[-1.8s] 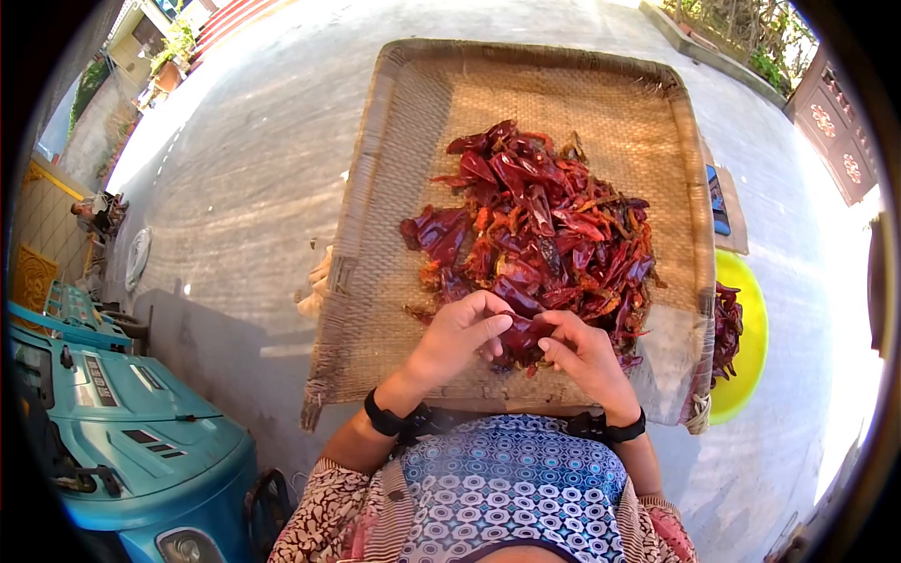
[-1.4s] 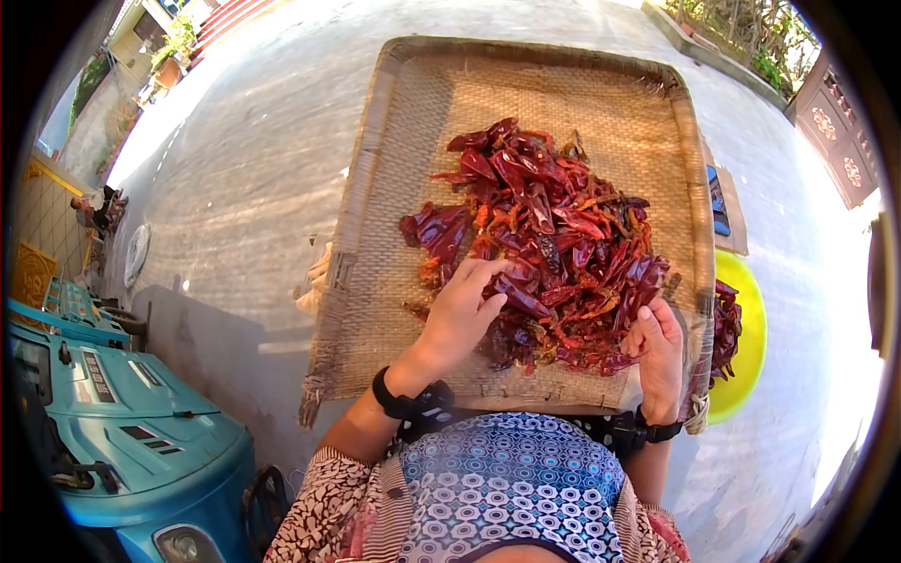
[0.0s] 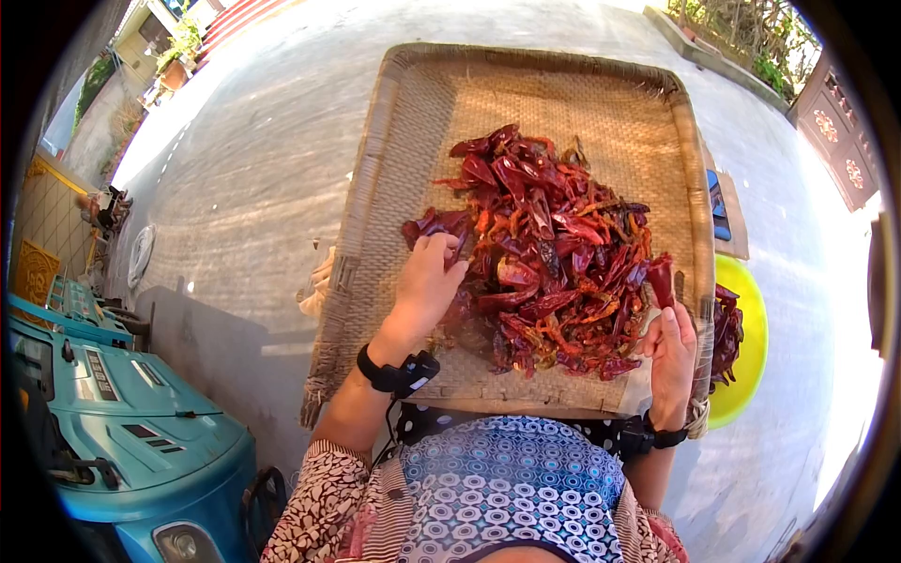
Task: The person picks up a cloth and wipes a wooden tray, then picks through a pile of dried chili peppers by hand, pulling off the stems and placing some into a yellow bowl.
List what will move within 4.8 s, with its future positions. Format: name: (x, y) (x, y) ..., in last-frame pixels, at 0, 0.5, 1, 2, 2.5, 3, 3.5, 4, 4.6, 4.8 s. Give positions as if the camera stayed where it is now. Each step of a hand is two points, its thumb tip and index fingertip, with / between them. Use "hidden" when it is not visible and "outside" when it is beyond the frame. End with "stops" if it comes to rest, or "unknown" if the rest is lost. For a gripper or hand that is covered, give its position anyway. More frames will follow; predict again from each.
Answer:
dark red dried chili: (458, 245) (458, 232) (535, 336) hidden hidden hidden hidden hidden hidden hidden
purplish red dried chili: (441, 225) (441, 225) (441, 225) (449, 231) (538, 326) (537, 321) hidden hidden hidden hidden
small red dried chili: hidden hidden hidden hidden (428, 227) (428, 227) (428, 227) (572, 332) (699, 284) (738, 320)
left hand: (463, 264)/(453, 243) (454, 256)/(445, 239) (531, 327)/(532, 318) (432, 242)/(426, 232) (520, 324)/(526, 313) (517, 305)/(518, 299) (428, 240)/(417, 226) (505, 321)/(507, 312) (429, 261)/(417, 242) (450, 264)/(442, 246)
right hand: (669, 308)/(655, 299) (681, 309)/(669, 293) (566, 333)/(554, 330) (702, 309)/(688, 291) (562, 326)/(556, 309) (573, 318)/(566, 310) (729, 318)/(715, 295) (576, 328)/(571, 310) (707, 307)/(701, 297) (737, 324)/(729, 310)

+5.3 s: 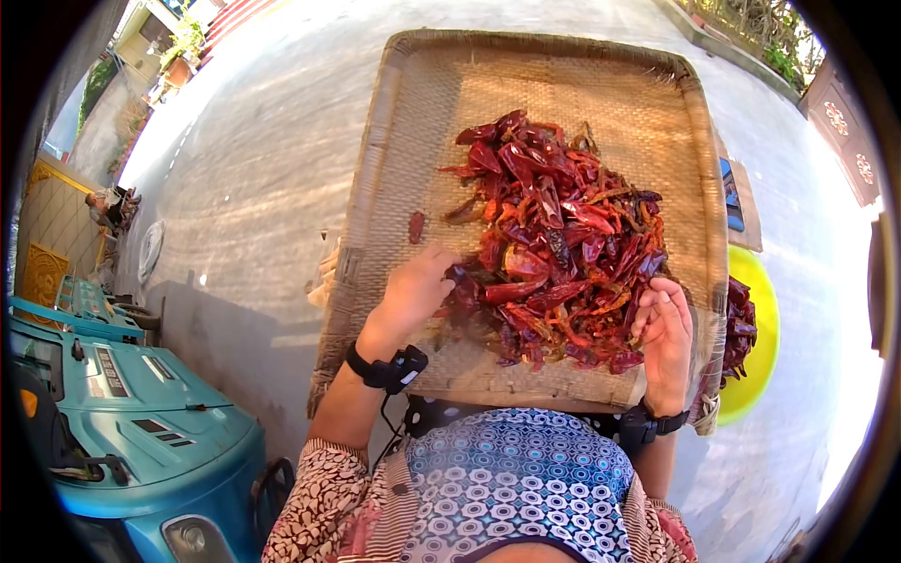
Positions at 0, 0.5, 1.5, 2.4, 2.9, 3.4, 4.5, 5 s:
glossy purple dried chili: (462, 287) (484, 301) (758, 284) hidden hidden hidden hidden hidden
slender dark red dried chili: hidden hidden hidden (496, 157) (564, 322) (745, 276) hidden hidden
dark purple dried chili: hidden hidden hidden hidden hidden (491, 162) (686, 280) hidden
left hand: (451, 282)/(454, 265) (464, 297)/(466, 279) (511, 247)/(516, 226) (499, 173)/(488, 157) (563, 346)/(550, 326) (486, 180)/(486, 159) (538, 254)/(551, 223) (538, 234)/(542, 200)
right hand: (666, 294)/(656, 282) (572, 323)/(565, 309) (745, 304)/(734, 282) (672, 303)/(667, 288) (574, 326)/(574, 321) (750, 300)/(737, 280) (704, 293)/(692, 288) (683, 297)/(672, 287)

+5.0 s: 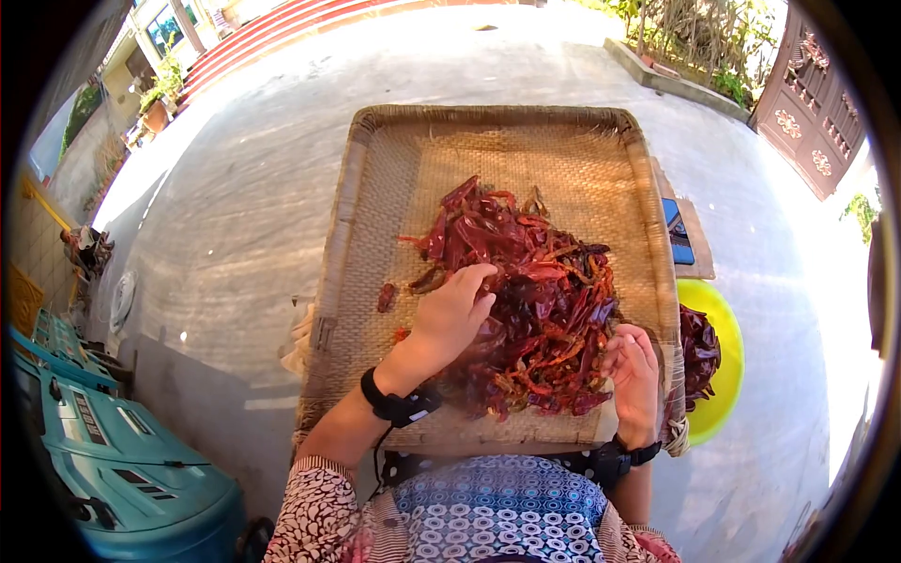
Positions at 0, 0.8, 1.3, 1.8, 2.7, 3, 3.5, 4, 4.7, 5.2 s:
long red dried chili: (491, 283) (540, 344) hidden hidden hidden hidden hidden hidden hidden hidden
red dried chili: hidden (537, 273) (537, 273) (527, 278) (546, 327) (548, 333) (570, 327) hidden hidden hidden
long dark mottled dried chili: hidden (492, 307) (492, 307) (492, 307) (492, 307) (492, 307) (492, 307) (492, 307) (619, 309) hidden
left hand: (491, 299)/(493, 268) (512, 356)/(522, 335) (504, 351)/(515, 341) (501, 352)/(511, 342) (502, 350)/(497, 357) unknown
right hand: (631, 337)/(621, 330) (574, 350)/(567, 346) (639, 321)/(634, 308) (552, 292)/(553, 275) (569, 334)/(576, 315) (562, 335)/(565, 321) (598, 323)/(599, 319) (626, 322)/(612, 315) (664, 318)/(657, 309) (573, 356)/(568, 345)

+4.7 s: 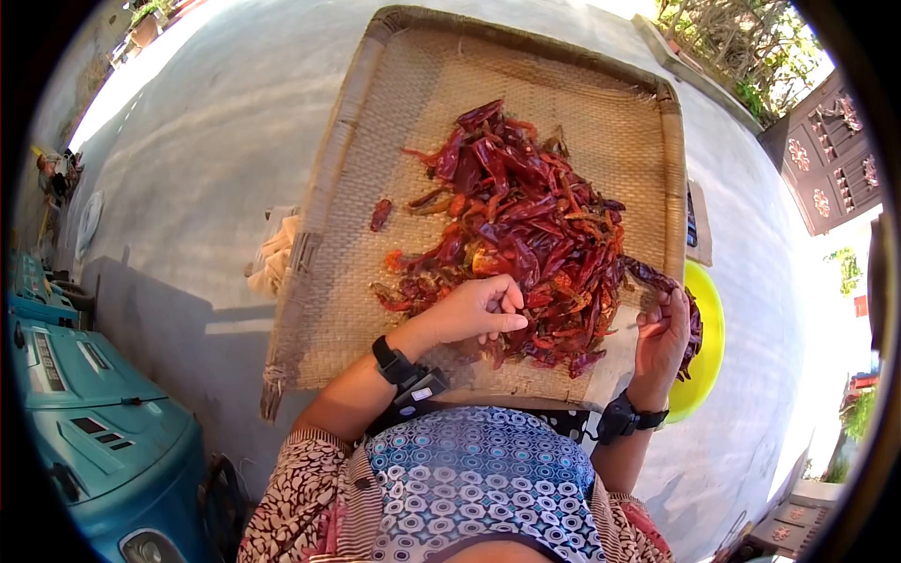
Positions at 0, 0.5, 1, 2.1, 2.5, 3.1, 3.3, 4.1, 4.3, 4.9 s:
wide flat red dried chili: hidden (542, 314) (573, 280) hidden hidden hidden hidden hidden hidden hidden
glossy maroon dried chili: hidden hidden hidden (533, 126) (575, 322) (692, 290) (724, 310) hidden hidden hidden
dark red dried chili: hidden hidden hidden hidden hidden hidden hidden (448, 163) (523, 251) (659, 260)
left hand: (522, 322)/(515, 314) (531, 303)/(526, 302) (524, 273)/(519, 268) (512, 136)/(526, 122) (574, 314)/(583, 300) (487, 246)/(488, 226) (449, 197)/(445, 174) (450, 173)/(440, 152) (515, 265)/(520, 243) (488, 218)/(478, 191)
right hand: (682, 294)/(675, 283) (595, 314)/(587, 300) (573, 307)/(563, 305) (642, 306)/(632, 296) (593, 329)/(583, 322) (707, 314)/(692, 306) (714, 320)/(702, 299) (633, 305)/(622, 297) (603, 300)/(593, 283) (670, 290)/(655, 280)

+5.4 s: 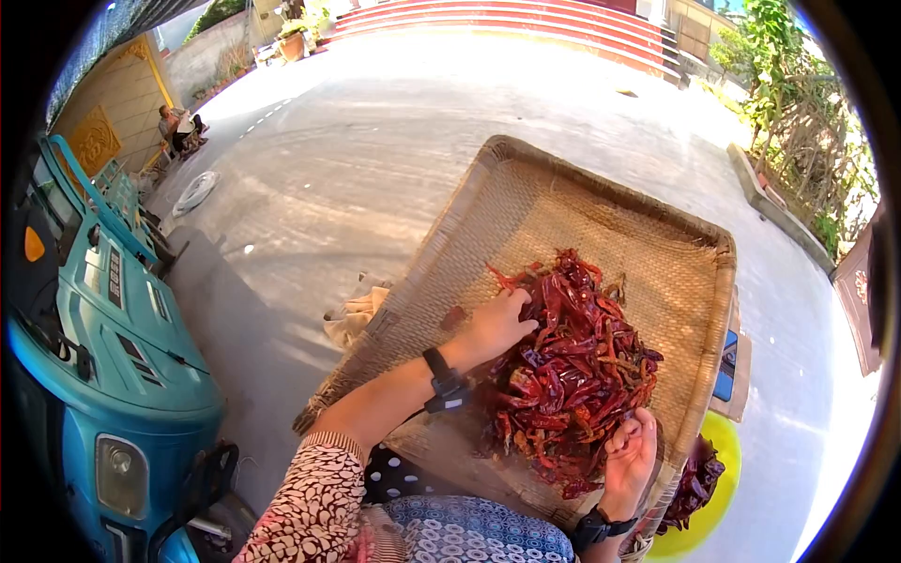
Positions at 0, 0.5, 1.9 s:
thin red dried chili: hidden (528, 290) (547, 426)
left hand: (534, 323)/(522, 301) (529, 305)/(516, 296) (532, 421)/(534, 430)
right hand: (655, 422)/(644, 410) (613, 438)/(615, 413) (564, 440)/(553, 436)

